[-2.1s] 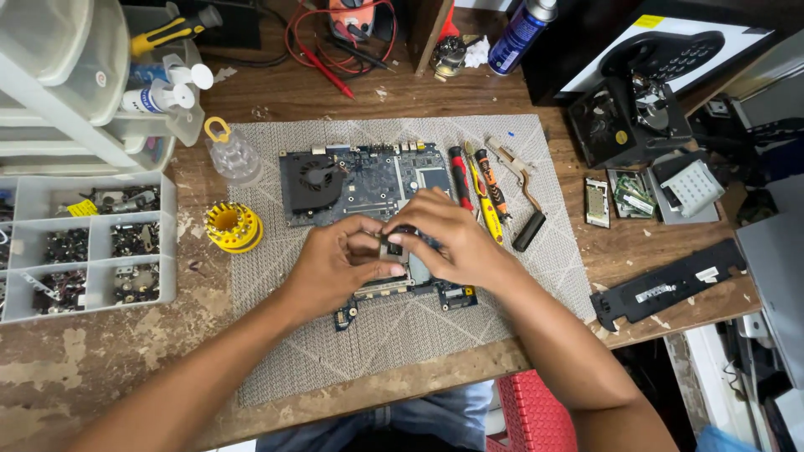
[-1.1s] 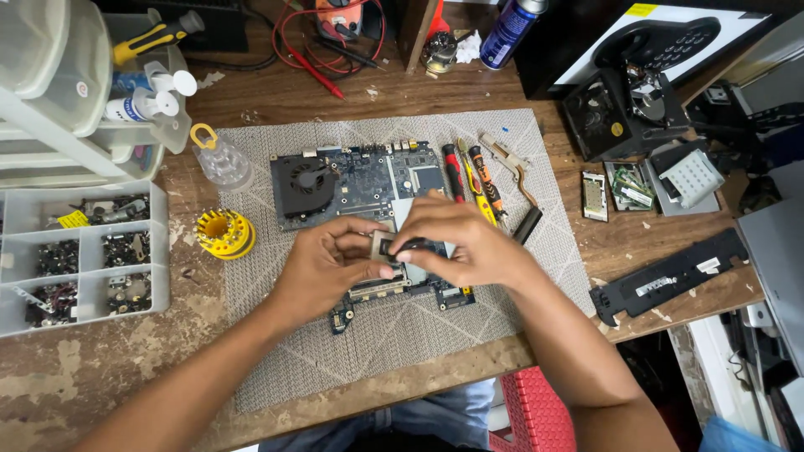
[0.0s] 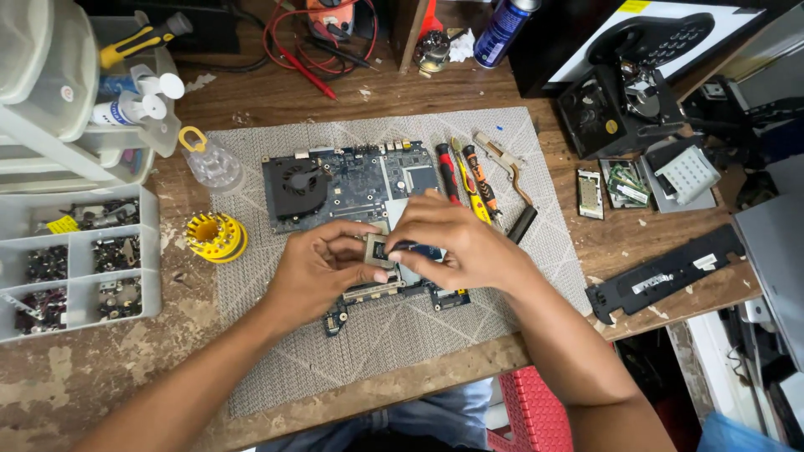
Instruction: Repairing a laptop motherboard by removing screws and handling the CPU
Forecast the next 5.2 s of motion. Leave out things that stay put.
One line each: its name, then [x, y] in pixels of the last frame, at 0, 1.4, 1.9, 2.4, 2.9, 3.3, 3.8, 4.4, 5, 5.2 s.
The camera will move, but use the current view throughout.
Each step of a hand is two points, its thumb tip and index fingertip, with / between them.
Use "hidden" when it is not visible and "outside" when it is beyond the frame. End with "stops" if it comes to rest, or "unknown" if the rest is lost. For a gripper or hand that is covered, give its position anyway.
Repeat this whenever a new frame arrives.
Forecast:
square CPU chip: [378, 250] [360, 229] [361, 239] [364, 245] [363, 233] [364, 243] [360, 230] [359, 228] [363, 241] [365, 243]
small black scraping tool: [412, 247] [402, 212] [387, 238] [383, 245] [393, 240] [383, 246] [392, 236] [392, 235] [387, 245] [386, 247]
left hand: [384, 278]/[379, 233] [363, 251]/[360, 209] [367, 266]/[369, 221] [370, 267]/[373, 231] [370, 255]/[372, 234] [369, 265]/[374, 244] [368, 249]/[370, 220] [367, 248]/[365, 204] [370, 266]/[372, 221] [371, 268]/[375, 221]
right hand: [393, 257]/[384, 255] [395, 214]/[387, 209] [378, 236]/[369, 234] [375, 241]/[364, 240] [385, 237]/[380, 238] [375, 248]/[365, 250] [384, 233]/[375, 232] [382, 238]/[376, 236] [372, 241]/[366, 242] [373, 244]/[364, 244]

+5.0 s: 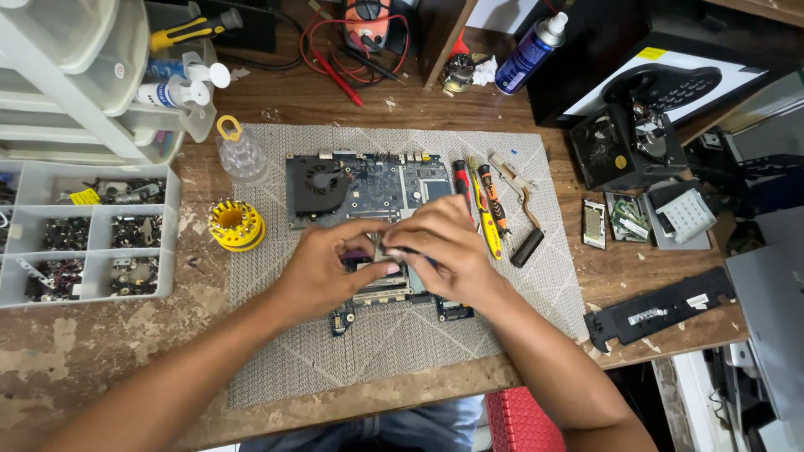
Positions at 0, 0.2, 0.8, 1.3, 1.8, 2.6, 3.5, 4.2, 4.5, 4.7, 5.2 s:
square CPU chip: [381, 247] [383, 249] [385, 244] [383, 243] [378, 235] [370, 237] [375, 229] [374, 227] [369, 228] [363, 220] [373, 236]
small black scraping tool: [407, 252] [407, 254] [414, 245] [415, 256] [471, 213] hidden [498, 214] stops
yellow-handled toothbrush: [485, 210] [485, 210] [485, 210] [485, 210] [485, 210] [485, 203] [426, 236] [415, 231] [415, 228] [436, 222] [405, 236]
left hand: [385, 272]/[392, 229] [386, 274]/[394, 229] [392, 269]/[394, 220] [389, 272]/[389, 224] [383, 256]/[379, 213] [371, 238]/[375, 215] [374, 230]/[386, 219] [378, 240]/[391, 220] [380, 241]/[393, 225] [371, 229]/[383, 215] [380, 247]/[394, 232]
right hand: [393, 248]/[387, 248] [394, 250]/[386, 249] [400, 244]/[394, 239] [395, 256]/[387, 253] [453, 219]/[446, 211] [472, 209]/[479, 203] [428, 240]/[424, 242] [413, 232]/[413, 238] [412, 228]/[412, 235] [429, 224]/[430, 231] [404, 237]/[408, 245]

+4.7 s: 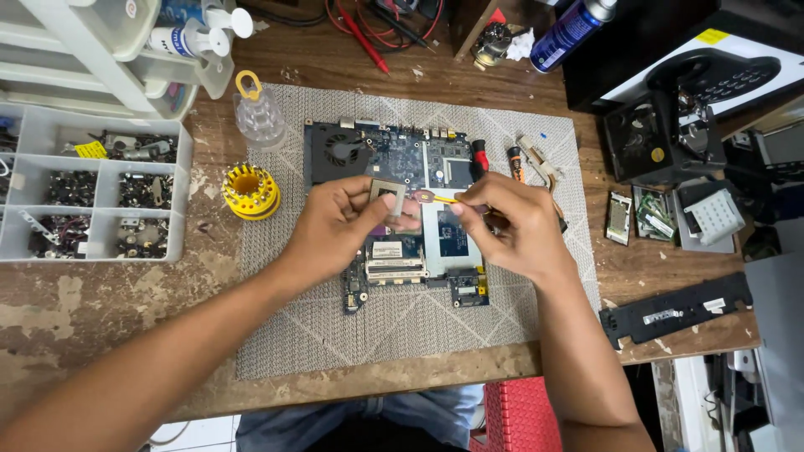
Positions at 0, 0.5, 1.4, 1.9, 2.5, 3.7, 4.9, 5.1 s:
square CPU chip: [387, 197] [396, 215] [399, 221] [409, 234] [404, 230] [404, 227] [395, 215] [404, 236]
yellow-handled toothbrush: [470, 206] [437, 217] [452, 213] [457, 201] [461, 200] [445, 222] [452, 215] [436, 232]
left hand: [395, 207]/[409, 193] [402, 227]/[418, 213] [404, 229]/[405, 223] [402, 240]/[419, 250] [401, 244]/[411, 243] [403, 241]/[406, 254] [399, 221]/[409, 236] [407, 250]/[413, 259]
right hand: [456, 206]/[456, 214] [428, 219]/[431, 228] [436, 213]/[444, 222] [445, 202]/[451, 211] [450, 201]/[458, 215] [433, 224]/[440, 235] [442, 218]/[450, 229] [425, 234]/[433, 242]

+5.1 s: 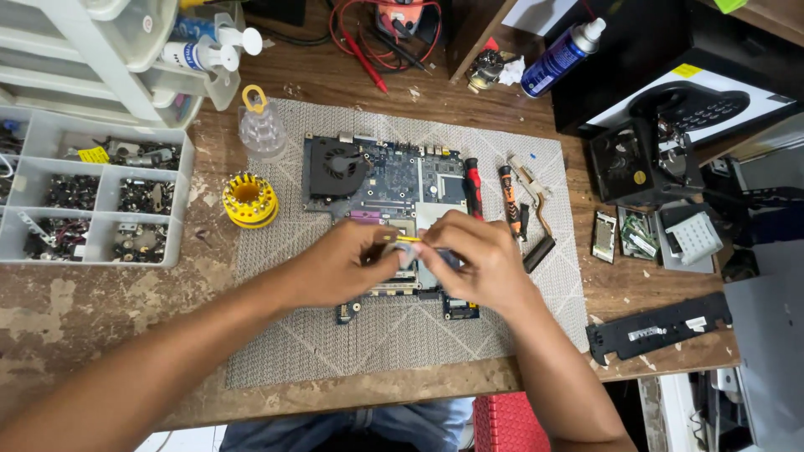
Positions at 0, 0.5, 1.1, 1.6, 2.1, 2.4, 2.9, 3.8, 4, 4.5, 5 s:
square CPU chip: [398, 247] [390, 233] [397, 245] [398, 247] [398, 252] [385, 217] [382, 218] [383, 214] [394, 242] stops
yellow-handled toothbrush: [430, 244] [440, 234] [430, 240] [431, 241] [431, 241] [454, 228] [450, 224] [449, 226] [429, 237] stops
left hand: [401, 261]/[407, 270] [392, 246]/[399, 255] [394, 252]/[406, 255] [392, 253]/[402, 260] [397, 260]/[408, 264] [385, 228]/[395, 238] [383, 227]/[395, 238] [388, 224]/[391, 238] [388, 251]/[398, 257] [393, 251]/[398, 260] [392, 247]/[404, 249]
right hand: [419, 246]/[427, 254] [430, 236]/[437, 246] [420, 241]/[429, 253] [420, 242]/[427, 254] [418, 242]/[426, 253] [442, 230]/[449, 241] [437, 225]/[443, 237] [435, 228]/[441, 240] [417, 238]/[426, 248] stops

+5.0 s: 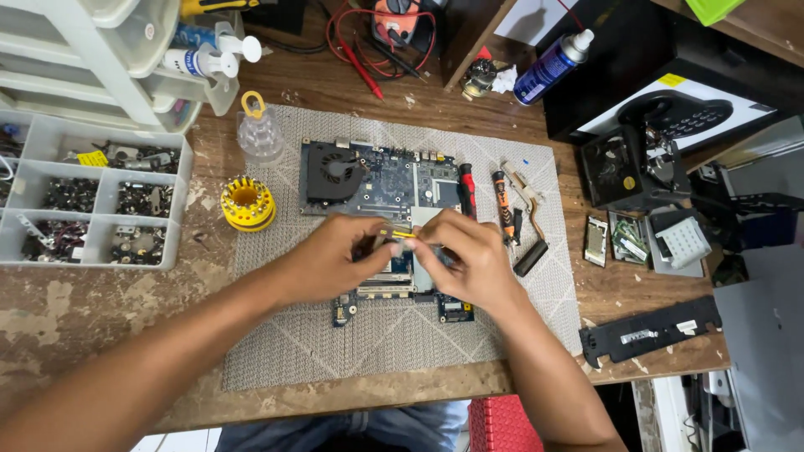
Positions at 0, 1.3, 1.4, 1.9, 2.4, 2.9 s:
square CPU chip: [389, 244] [390, 218] [392, 218] [392, 215] [374, 192] [398, 234]
yellow-handled toothbrush: [425, 239] [440, 222] [441, 223] [442, 229] [438, 229] [436, 225]
left hand: [390, 249]/[402, 251] [398, 228]/[407, 227] [396, 228]/[407, 226] [397, 224]/[407, 218] [378, 199]/[388, 192] [400, 256]/[406, 246]
right hand: [413, 238]/[418, 247] [427, 221]/[433, 233] [429, 222]/[436, 234] [425, 226]/[436, 240] [429, 229]/[437, 239] [422, 221]/[428, 234]

